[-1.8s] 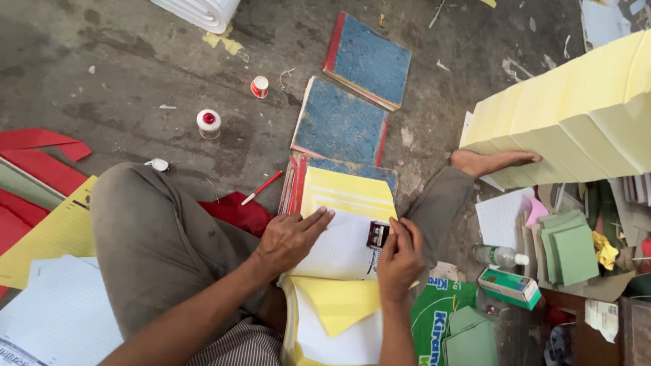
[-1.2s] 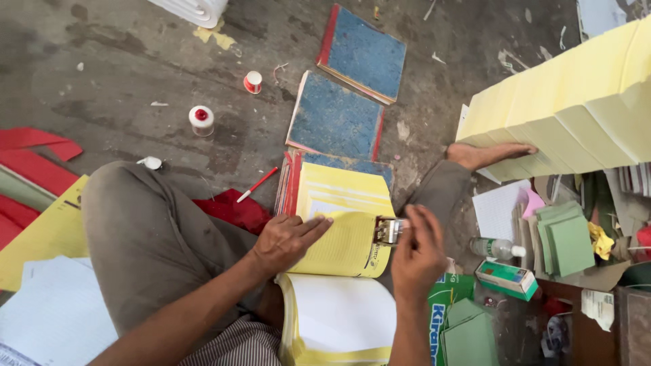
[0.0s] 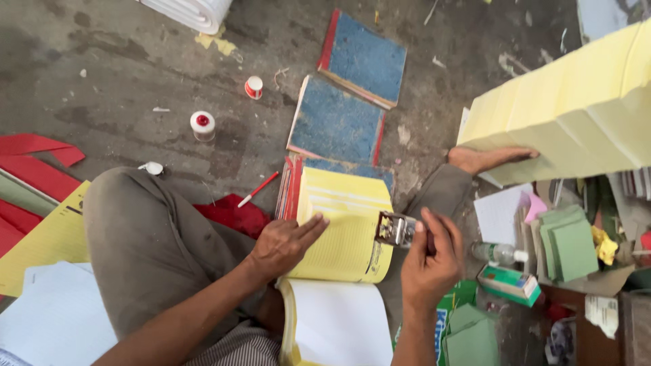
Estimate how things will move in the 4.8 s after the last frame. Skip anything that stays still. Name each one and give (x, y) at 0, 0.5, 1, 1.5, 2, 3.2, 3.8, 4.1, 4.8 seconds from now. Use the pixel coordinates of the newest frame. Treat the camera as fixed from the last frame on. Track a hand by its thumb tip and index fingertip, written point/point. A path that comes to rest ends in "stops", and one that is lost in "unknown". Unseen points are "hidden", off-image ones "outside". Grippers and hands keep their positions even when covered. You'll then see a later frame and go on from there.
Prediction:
metal numbering stamp: (403, 231) (387, 237) (392, 227) (383, 225) (387, 219) (386, 229) (375, 232) (394, 223) (394, 223)
open stack of yellow and white forms: (337, 267) (338, 260) (332, 264) (329, 261) (327, 258) (338, 265) (333, 263) stops
left hand: (305, 237)/(323, 220) (361, 346)/(375, 338) (303, 232)/(316, 215) (308, 237)/(321, 225) (307, 229)/(323, 215) (330, 262)/(340, 238) (307, 235)/(322, 215) (299, 234)/(317, 217) (322, 253)/(337, 242)
right hand: (421, 224)/(427, 212) (399, 228)/(405, 217) (408, 215)/(407, 205) (399, 218)/(398, 204) (403, 215)/(403, 203) (401, 219)/(399, 206) (388, 221)/(387, 210) (414, 218)/(416, 205) (413, 219)/(415, 207)

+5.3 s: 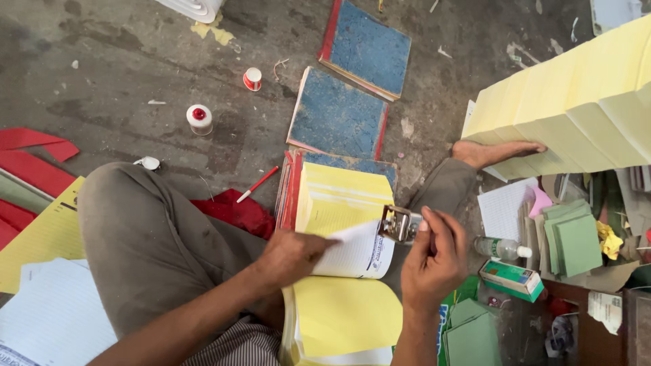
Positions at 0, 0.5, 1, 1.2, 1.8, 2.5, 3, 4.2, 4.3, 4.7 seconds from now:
metal numbering stamp: (405, 226) (403, 227) (401, 224) (384, 234) (390, 230) (392, 229) (390, 232) (388, 231) (396, 225) (391, 232)
left hand: (325, 253)/(344, 242) (326, 263)/(344, 249) (325, 275)/(347, 257) (318, 241)/(335, 218) (308, 227)/(326, 211) (334, 280)/(347, 255) (329, 287)/(341, 269) (309, 232)/(324, 215) (322, 260)/(334, 243) (312, 234)/(327, 219)
right hand: (427, 223)/(428, 212) (423, 225)/(425, 213) (422, 223)/(424, 212) (399, 220)/(400, 207) (403, 222)/(406, 208) (412, 226)/(415, 212) (408, 226)/(412, 211) (401, 223)/(403, 210) (415, 223)/(417, 210) (407, 225)/(409, 212)

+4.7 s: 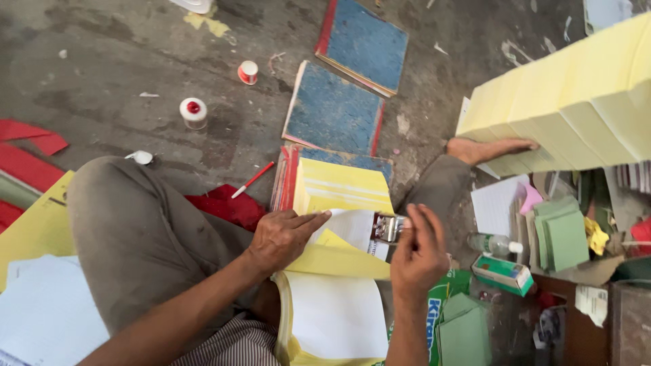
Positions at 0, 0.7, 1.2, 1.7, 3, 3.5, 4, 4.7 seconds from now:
left hand: (312, 229)/(327, 215) (328, 256)/(336, 236) (328, 258)/(338, 231) (326, 242)/(334, 216) (324, 272)/(343, 257) (328, 274)/(346, 254) (329, 273)/(343, 253) (311, 224)/(327, 204)

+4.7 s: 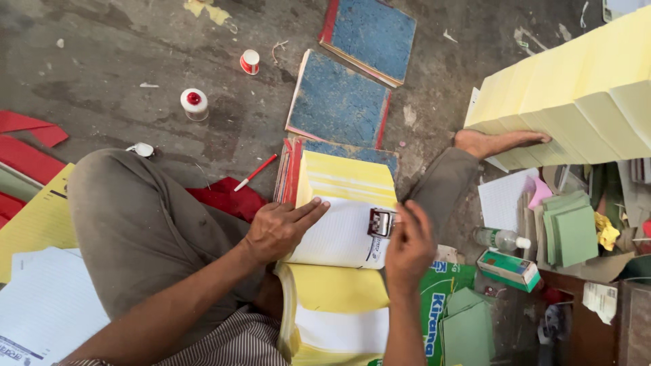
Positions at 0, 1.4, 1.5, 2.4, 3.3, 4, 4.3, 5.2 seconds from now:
metal numbering stamp: (386, 224) (388, 229) (395, 227) (386, 226) (383, 228) (398, 220) (385, 227) (414, 228)
left hand: (310, 219)/(326, 200) (311, 229)/(329, 210) (309, 224)/(328, 211) (306, 222)/(328, 203) (310, 232)/(329, 207) (316, 255)/(331, 251) (311, 224)/(327, 206) (310, 236)/(327, 221)
right hand: (400, 214)/(400, 200) (402, 221)/(402, 207) (409, 222)/(410, 208) (398, 216)/(399, 203) (397, 221)/(396, 208) (422, 220)/(422, 209) (400, 218)/(397, 204) (437, 218)/(440, 204)

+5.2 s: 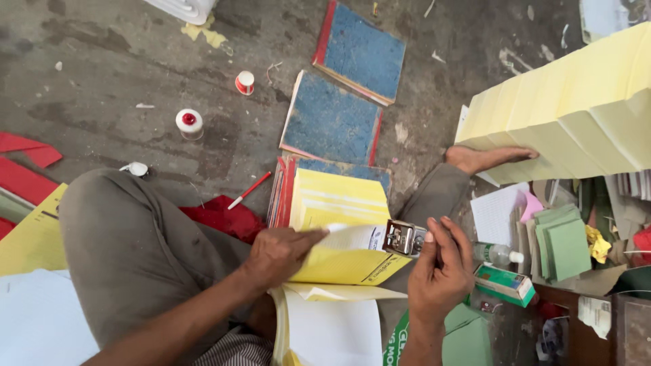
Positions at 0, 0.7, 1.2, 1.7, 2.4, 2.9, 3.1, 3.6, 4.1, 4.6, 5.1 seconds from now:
metal numbering stamp: (409, 240) (387, 236) (385, 231) (389, 232) (389, 230) (387, 229) (384, 235) (385, 234) (388, 236) (402, 236) (397, 232)
left hand: (307, 249)/(324, 233) (303, 239)/(318, 224) (303, 234)/(319, 217) (306, 236)/(324, 220) (320, 284)/(340, 265) (320, 271)/(337, 248) (304, 230)/(325, 213) (305, 231)/(325, 212) (300, 232)/(322, 213) (326, 315)/(336, 301) (321, 264)/(343, 247)
right hand: (432, 229)/(434, 216) (400, 231)/(400, 215) (401, 226)/(403, 211) (406, 228)/(408, 215) (410, 228)/(412, 215) (405, 229)/(405, 215) (396, 227)/(396, 212) (398, 226)/(399, 212) (404, 231)/(405, 215) (421, 228)/(422, 215) (417, 231)/(417, 219)

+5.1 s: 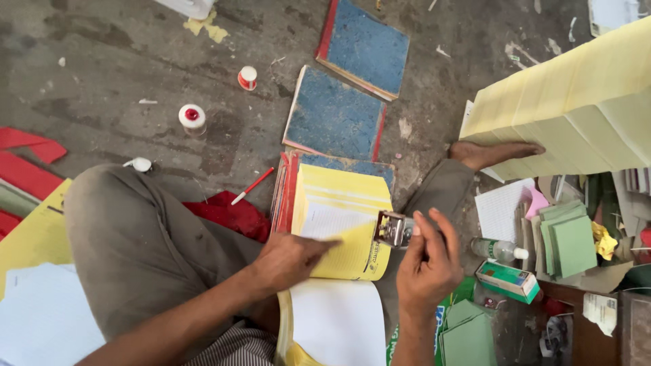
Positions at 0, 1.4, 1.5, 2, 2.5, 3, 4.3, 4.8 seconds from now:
metal numbering stamp: (400, 230) (398, 228) (398, 224) (395, 233) (400, 232) (381, 235) (390, 226) (390, 228)
left hand: (323, 261)/(346, 244) (309, 237)/(328, 223) (320, 275)/(340, 261) (325, 277)/(343, 256) (304, 237)/(323, 219) (308, 234)/(324, 213) (329, 275)/(347, 245) (328, 272)/(346, 243)
right hand: (420, 229)/(421, 216) (419, 224)/(420, 212) (421, 224)/(421, 212) (415, 233)/(415, 219) (422, 230)/(423, 216) (400, 223)/(398, 209) (411, 224)/(410, 209) (409, 224)/(408, 209)

